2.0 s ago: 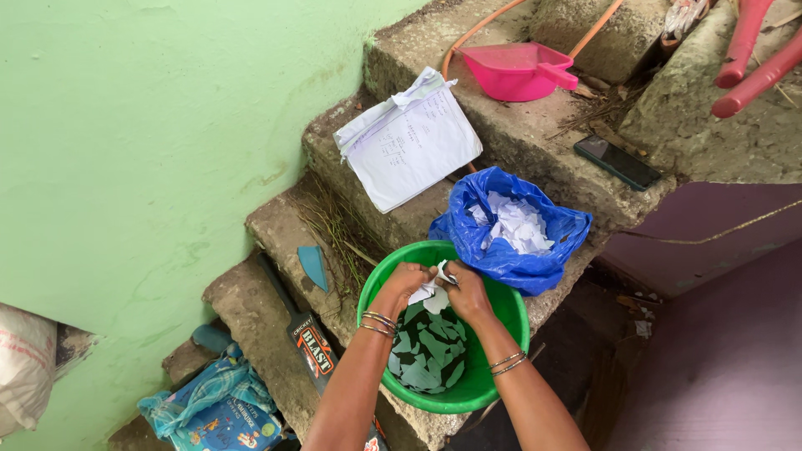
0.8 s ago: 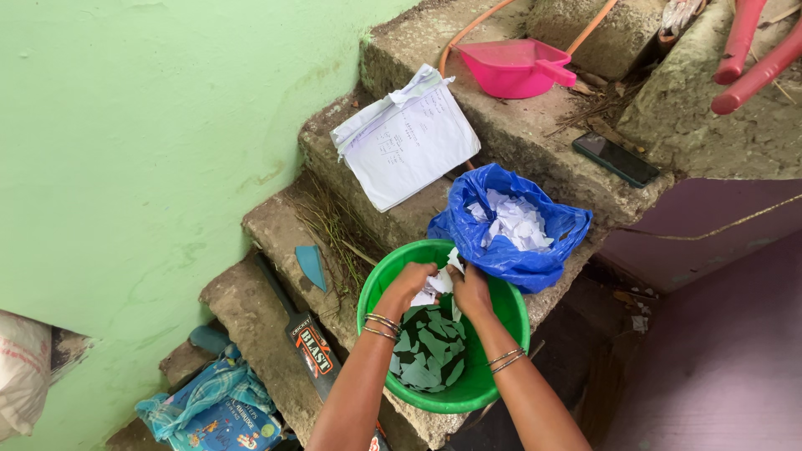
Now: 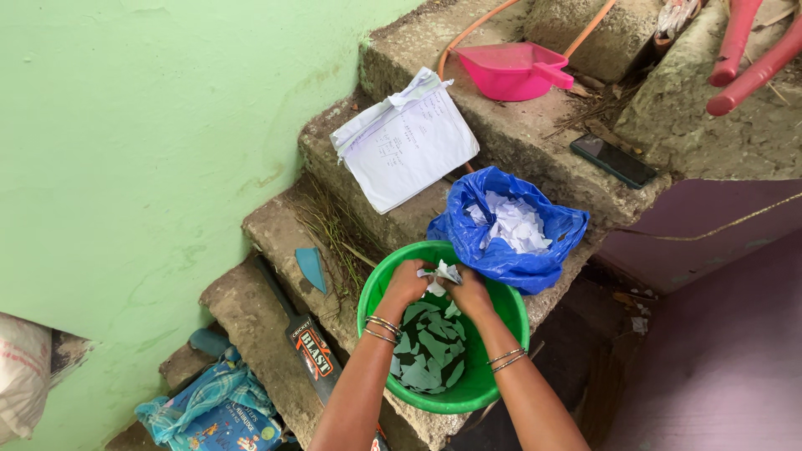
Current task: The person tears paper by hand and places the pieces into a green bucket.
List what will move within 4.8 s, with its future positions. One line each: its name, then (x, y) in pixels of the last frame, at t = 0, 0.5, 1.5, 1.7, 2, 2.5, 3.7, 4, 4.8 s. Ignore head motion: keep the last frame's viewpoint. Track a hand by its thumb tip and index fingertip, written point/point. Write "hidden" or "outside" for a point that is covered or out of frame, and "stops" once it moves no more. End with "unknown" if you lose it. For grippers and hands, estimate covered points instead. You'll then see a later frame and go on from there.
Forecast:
handful of white paper scraps: (441, 276) (438, 277) (439, 280) (440, 280) (450, 264) (545, 198) (549, 185) (547, 188) (555, 188)
left hand: (433, 278)/(433, 267) (435, 274)/(440, 260) (430, 272)/(440, 268) (434, 275)/(443, 271) (439, 263)/(453, 250) (539, 194)/(539, 182) (528, 190)/(530, 186) (526, 191)/(529, 182) (531, 188)/(532, 174)
right hand: (439, 281)/(451, 272) (439, 278)/(444, 275) (442, 277)/(443, 271) (435, 276)/(436, 275) (448, 260)/(450, 262) (539, 194)/(537, 196) (545, 184)/(548, 191) (549, 193)/(547, 189) (552, 194)/(557, 189)

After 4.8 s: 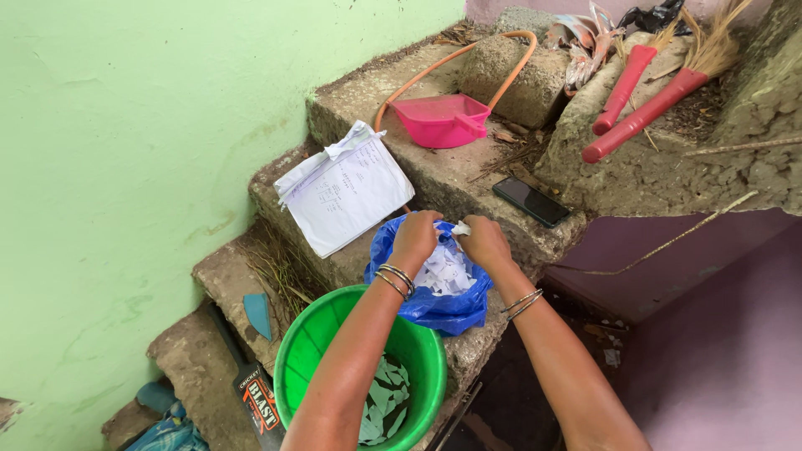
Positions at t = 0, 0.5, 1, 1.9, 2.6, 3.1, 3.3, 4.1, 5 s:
left hand: (439, 230)/(441, 216) (434, 231)/(438, 224) (437, 237)/(446, 224) (437, 235)/(439, 225) (439, 236)/(437, 234) (440, 232)/(440, 223) stops

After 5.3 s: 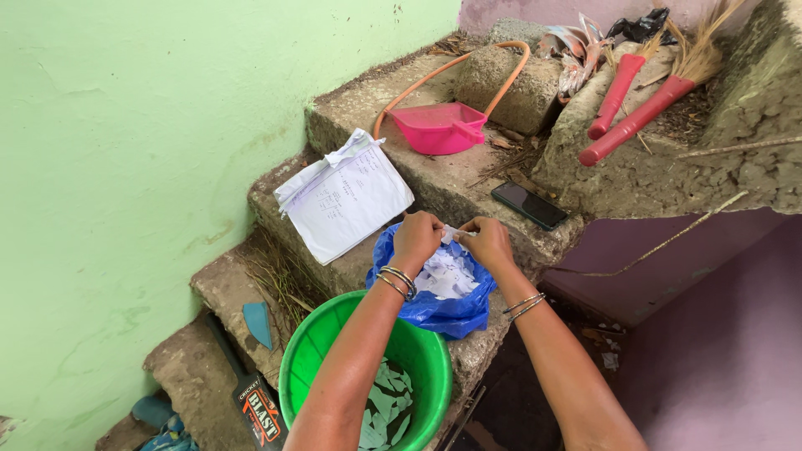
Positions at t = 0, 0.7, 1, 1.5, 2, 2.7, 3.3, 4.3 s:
left hand: (445, 231)/(442, 226) (446, 243)/(449, 229) (450, 233)/(444, 233) (439, 242)/(449, 226) (458, 241)/(457, 233) (438, 234)/(449, 227) (441, 236)/(447, 226) (430, 243)/(431, 241)
right hand: (456, 236)/(463, 232) (462, 233)/(460, 229) (460, 233)/(461, 228) (464, 243)/(462, 215) (458, 240)/(459, 225) stops

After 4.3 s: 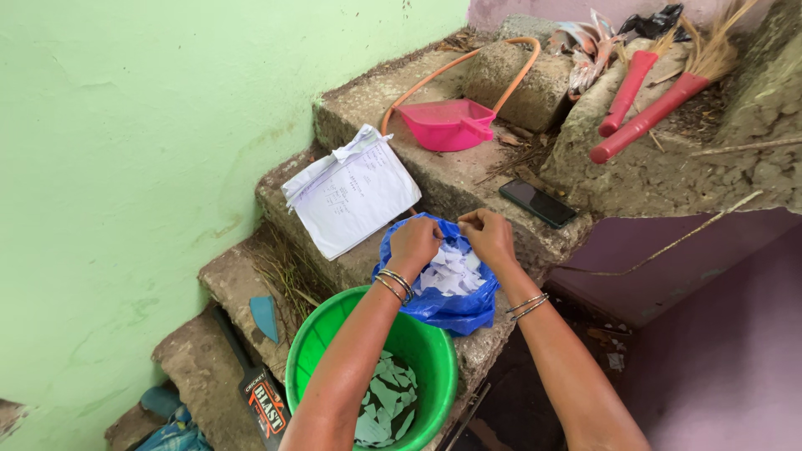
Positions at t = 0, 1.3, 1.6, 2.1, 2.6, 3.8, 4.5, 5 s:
handful of white paper scraps: hidden hidden hidden hidden (457, 258) (474, 246) (396, 312) (381, 340)
left hand: (438, 240)/(440, 238) (419, 240)/(421, 225) (441, 280)/(439, 280) (420, 251)/(420, 253) (447, 277)/(446, 252) (442, 244)/(440, 243) (366, 313)/(360, 306) (347, 338)/(345, 331)
right hand: (463, 227)/(465, 222) (450, 296)/(440, 258) (458, 291)/(449, 254) (457, 292)/(450, 242) (469, 273)/(460, 259) (478, 247)/(487, 239) (395, 315)/(400, 303) (398, 339)/(403, 329)

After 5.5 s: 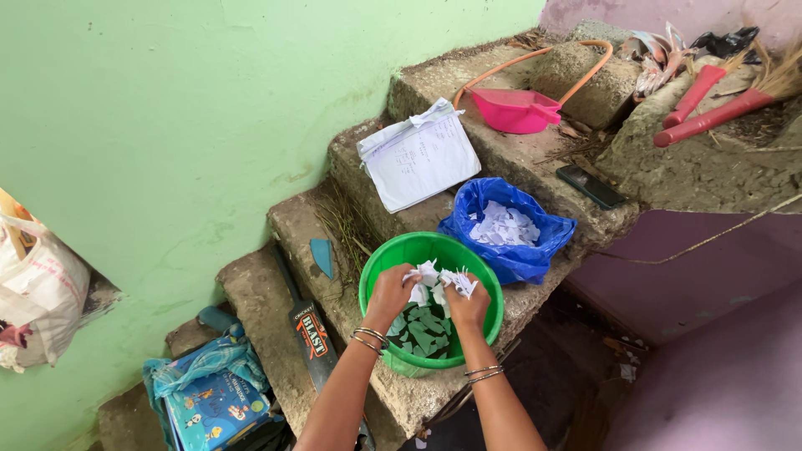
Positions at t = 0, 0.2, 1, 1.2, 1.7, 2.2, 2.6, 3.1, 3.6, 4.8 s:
left hand: (420, 276)/(415, 270) (417, 274)/(415, 269) (418, 274)/(415, 272) (418, 271)/(409, 270) (412, 275)/(413, 272) (409, 272)/(409, 268) (401, 275)/(412, 263) (405, 273)/(414, 265) (412, 275)/(416, 267) (419, 280)/(412, 278)

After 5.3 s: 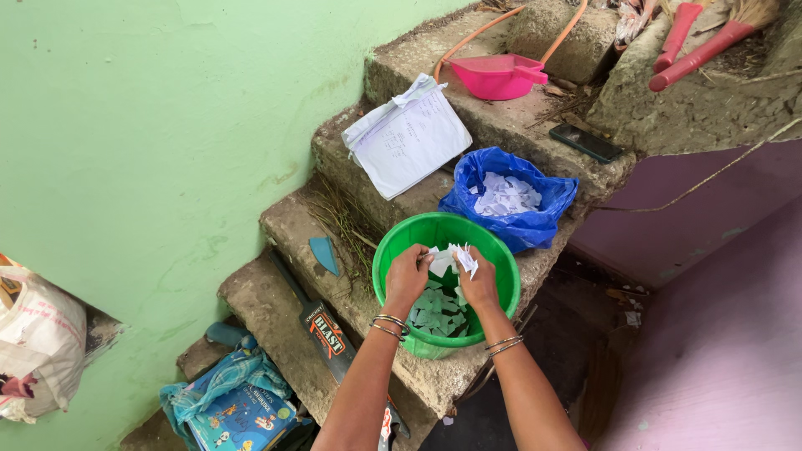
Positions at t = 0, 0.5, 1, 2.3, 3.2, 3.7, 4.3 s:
left hand: (431, 257)/(426, 253) (440, 259)/(436, 259) (435, 264)/(435, 266) (427, 261)/(428, 244) (433, 259)/(427, 260) (426, 257)/(424, 255) (431, 261)/(426, 235)
right hand: (455, 255)/(459, 253) (444, 262)/(451, 259) (445, 267)/(450, 262) (454, 255)/(452, 247) (447, 271)/(450, 263) (453, 264)/(454, 259) (453, 263)/(454, 258)

